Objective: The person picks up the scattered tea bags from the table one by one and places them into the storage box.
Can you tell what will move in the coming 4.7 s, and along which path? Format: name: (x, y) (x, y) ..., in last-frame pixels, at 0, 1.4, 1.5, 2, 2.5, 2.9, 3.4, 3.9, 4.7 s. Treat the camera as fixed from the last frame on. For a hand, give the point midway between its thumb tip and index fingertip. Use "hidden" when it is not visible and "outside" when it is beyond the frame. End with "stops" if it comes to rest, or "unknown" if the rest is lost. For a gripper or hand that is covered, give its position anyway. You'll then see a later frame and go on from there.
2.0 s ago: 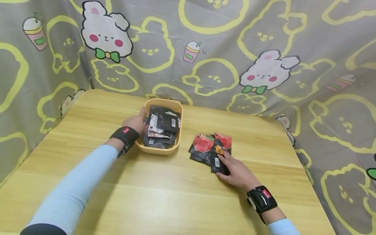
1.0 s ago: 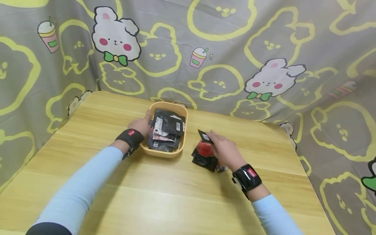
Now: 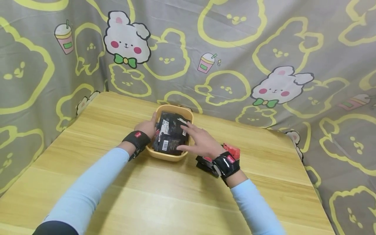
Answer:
red and black tea bag: hidden (211, 144) (210, 138) (175, 117) (169, 118) (175, 117) stops
right hand: (183, 137) (216, 146) (215, 140) (184, 118) (174, 125) (206, 134) (234, 149) (228, 153) (216, 158)

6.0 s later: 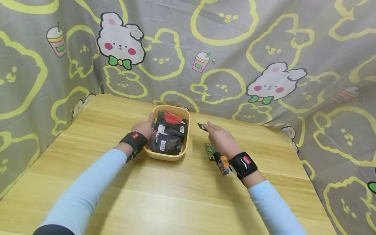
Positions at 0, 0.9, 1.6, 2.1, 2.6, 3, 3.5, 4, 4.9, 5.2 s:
black tea bag with barcode: (203, 127) (161, 119) (164, 117) stops
orange-label tea bag: (223, 164) hidden (223, 161) (221, 160) (222, 150) (196, 129) (165, 138) (168, 147) stops
red and black tea bag: (229, 149) (229, 149) (229, 149) (229, 149) (229, 149) (229, 149) (229, 149) (224, 147) (230, 148) (228, 137)
right hand: (210, 129) (176, 125) (220, 154) (226, 160) (228, 151) (202, 130) (168, 137) (227, 146) (238, 151) (236, 141)

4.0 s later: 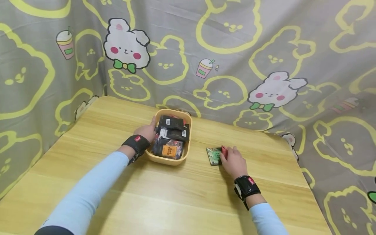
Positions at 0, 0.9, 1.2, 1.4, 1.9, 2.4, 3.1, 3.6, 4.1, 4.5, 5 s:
red and black tea bag: (225, 152) (231, 154) (229, 142) (219, 134) (189, 125) (167, 129) stops
green-label tea bag: (214, 156) (214, 156) (214, 156) (214, 156) (214, 156) (214, 156) (210, 154) (214, 153) (215, 133) (200, 123) (179, 111)
right hand: (228, 151) (239, 157) (237, 147) (228, 137) (198, 127) (172, 126) (214, 159) (222, 157) (222, 137) (206, 126) (186, 115)

